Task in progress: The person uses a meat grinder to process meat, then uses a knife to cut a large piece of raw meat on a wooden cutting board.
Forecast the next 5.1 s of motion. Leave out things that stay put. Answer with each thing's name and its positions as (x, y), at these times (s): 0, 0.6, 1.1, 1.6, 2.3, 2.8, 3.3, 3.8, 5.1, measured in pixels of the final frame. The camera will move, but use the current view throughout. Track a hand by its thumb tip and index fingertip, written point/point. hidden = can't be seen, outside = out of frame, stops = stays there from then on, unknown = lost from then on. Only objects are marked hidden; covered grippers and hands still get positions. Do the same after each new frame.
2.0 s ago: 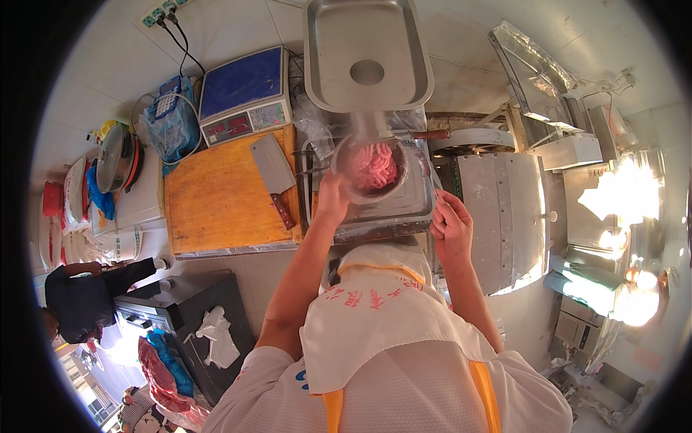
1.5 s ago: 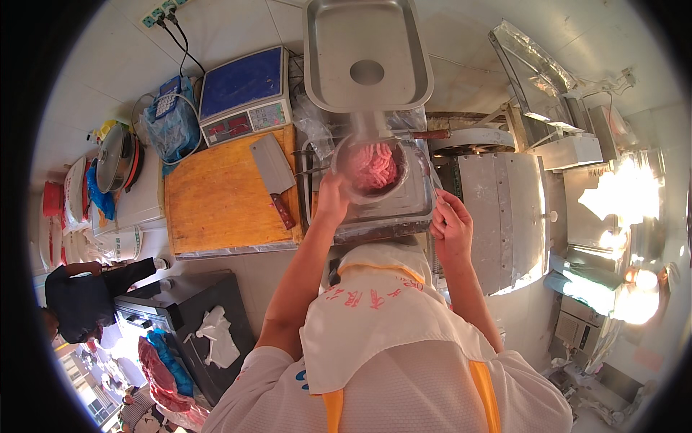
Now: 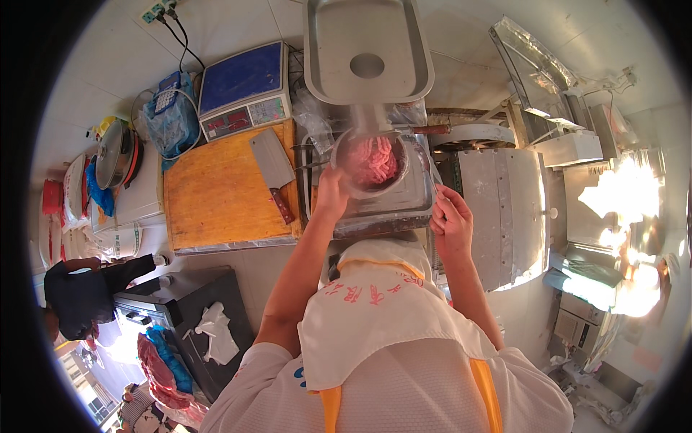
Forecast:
metal spoon: (431, 163) (431, 164) (430, 164) (432, 165) (446, 97) (398, 77) (396, 79) (406, 169) (380, 171)
left hand: (346, 175)/(344, 163) (346, 177)/(343, 165) (343, 179)/(340, 169) (344, 177)/(342, 166) (337, 179)/(336, 171) (331, 183)/(332, 182) (342, 182)/(344, 169) (347, 173)/(343, 171) (347, 169)/(343, 165)

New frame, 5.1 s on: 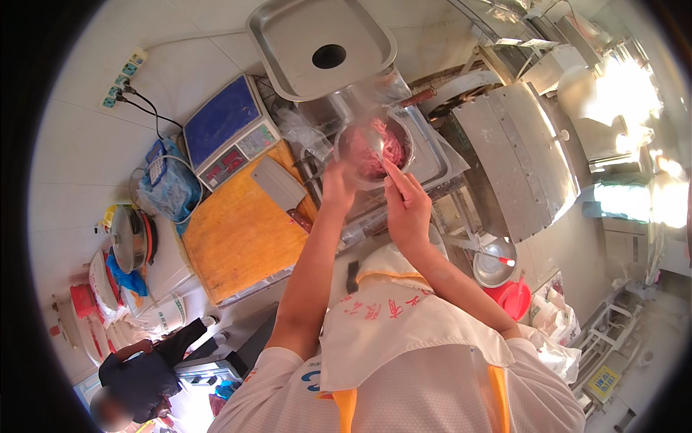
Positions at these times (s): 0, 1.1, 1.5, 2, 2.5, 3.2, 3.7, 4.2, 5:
round steel bowl: (374, 149) (374, 151) (375, 149) (374, 151) (371, 151) (375, 162) (372, 187) (354, 218) (282, 244)
metal spoon: (379, 153) (386, 141) (395, 143) (388, 143) (383, 142) (398, 159) (349, 49) (301, 41) hidden
clear plastic bag of minced meat: (374, 149) (375, 154) (375, 152) (375, 154) (372, 156) (375, 162) (372, 186) (354, 215) (280, 242)
left hand: (349, 166)/(344, 164) (349, 172)/(343, 169) (355, 172)/(349, 164) (352, 171)/(346, 163) (349, 176)/(346, 163) (354, 187)/(351, 171) (352, 209)/(347, 191) (339, 247)/(333, 230) (259, 263)/(259, 243)
right hand: (389, 182)/(388, 162) (425, 162)/(404, 142) (424, 163)/(412, 146) (421, 162)/(407, 146) (417, 162)/(401, 145) (430, 172)/(415, 159) (415, 44)/(405, 41) (355, 8)/outside (295, 203)/(291, 208)

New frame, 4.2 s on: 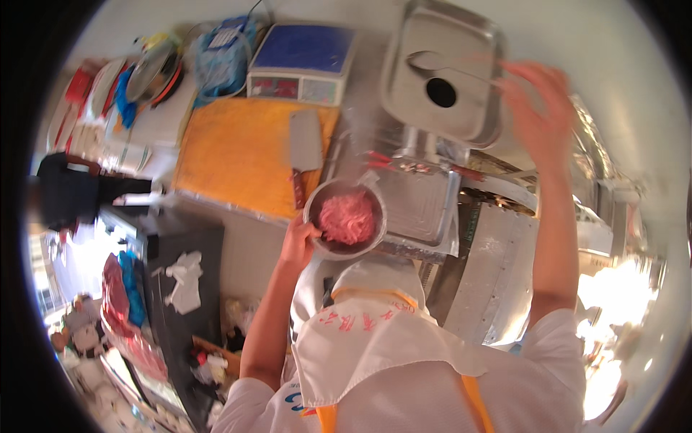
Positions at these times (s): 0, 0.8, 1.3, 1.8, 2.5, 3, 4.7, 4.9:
round steel bowl: (345, 219) (271, 186) (396, 206) (406, 200) stops
clear plastic bag of minced meat: (347, 218) (274, 185) (395, 205) (407, 199) (408, 203) (405, 207) (306, 29) (306, 29)
left hand: (315, 230)/(322, 213) (244, 187)/(257, 170) (374, 190)/(384, 183) (378, 195)/(377, 191) (366, 194)/(358, 194) (356, 191)/(347, 198) (306, 0)/(297, 4) outside/(288, 1)
right hand: (508, 88)/(509, 73) (313, 167)/(305, 166) (439, 211)/(428, 201) (435, 214)/(435, 216) (440, 225)/(443, 219) (454, 232)/(463, 221) (322, 123)/(323, 118) (328, 136)/(328, 131)

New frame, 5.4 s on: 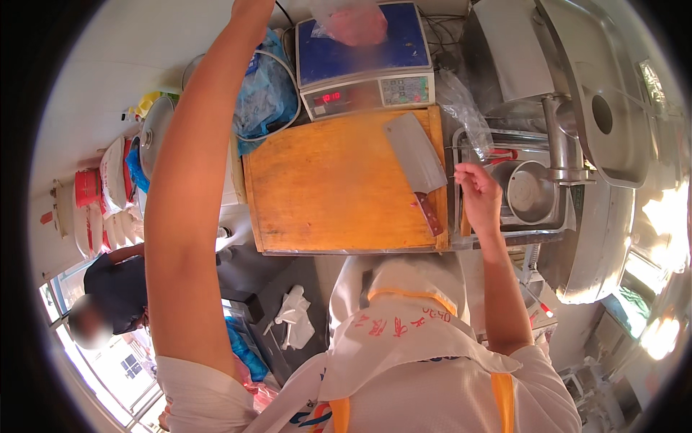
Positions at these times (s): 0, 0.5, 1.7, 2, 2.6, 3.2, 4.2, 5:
clear plastic bag of minced meat: (353, 23) (355, 23) (239, 243) (237, 226) (273, 290) (267, 233) (365, 20) (367, 23)
cleaver with wooden handle: (416, 162) (418, 161) (403, 192) (380, 210) stops
left hand: outside outside (182, 260)/(186, 250) (178, 269)/(184, 263) (212, 301)/(205, 292) (192, 246)/(194, 237) outside (264, 252)/(267, 252)
right hand: (462, 176)/(460, 168) (431, 220)/(436, 210) (431, 237)/(433, 228) (422, 213)/(422, 197) (414, 126)/(407, 98) (410, 121)/(412, 102) (465, 223)/(468, 207) (467, 214)/(469, 200)

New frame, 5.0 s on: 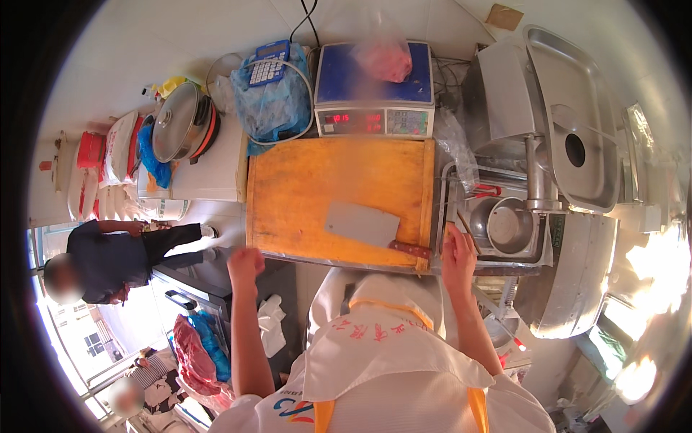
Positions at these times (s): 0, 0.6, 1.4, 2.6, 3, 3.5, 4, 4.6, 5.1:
clear plastic bag of minced meat: (384, 56) (384, 56) (384, 56) (252, 213) (154, 325) (146, 342) (165, 356) (175, 370) (174, 372)
left hand: (254, 250)/(256, 250) (303, 335)/(300, 337) (331, 360)/(330, 360) (380, 378)/(379, 377) (368, 379)/(368, 377) (367, 341)/(375, 344) (344, 342)/(352, 344) (324, 357)/(331, 358) (319, 358)/(324, 359)
right hand: (448, 239)/(451, 227) (441, 230)/(441, 219) (404, 104)/(417, 95) (206, 132)/(217, 148) (122, 296)/(125, 297) (133, 342)/(137, 343) (156, 358)/(157, 358) (166, 373)/(167, 372) (170, 373)/(169, 371)

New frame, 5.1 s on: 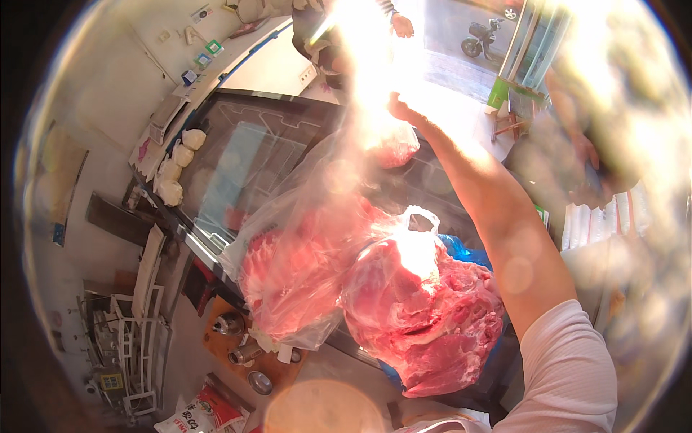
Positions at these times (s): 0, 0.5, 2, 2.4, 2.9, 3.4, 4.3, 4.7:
clear plastic bag of minced meat: (389, 141) (361, 121) (361, 121) (361, 121) hidden hidden hidden hidden
left hand: (354, 414)/(347, 410) (355, 417)/(348, 410) (319, 369)/(320, 367) (352, 399)/(353, 393) outside/(438, 431) outside outside/(438, 432) (358, 361)/(356, 350)
right hand: (383, 114)/(385, 112) (447, 195)/(448, 179) (490, 408)/(486, 407) outside outside outside outside outside

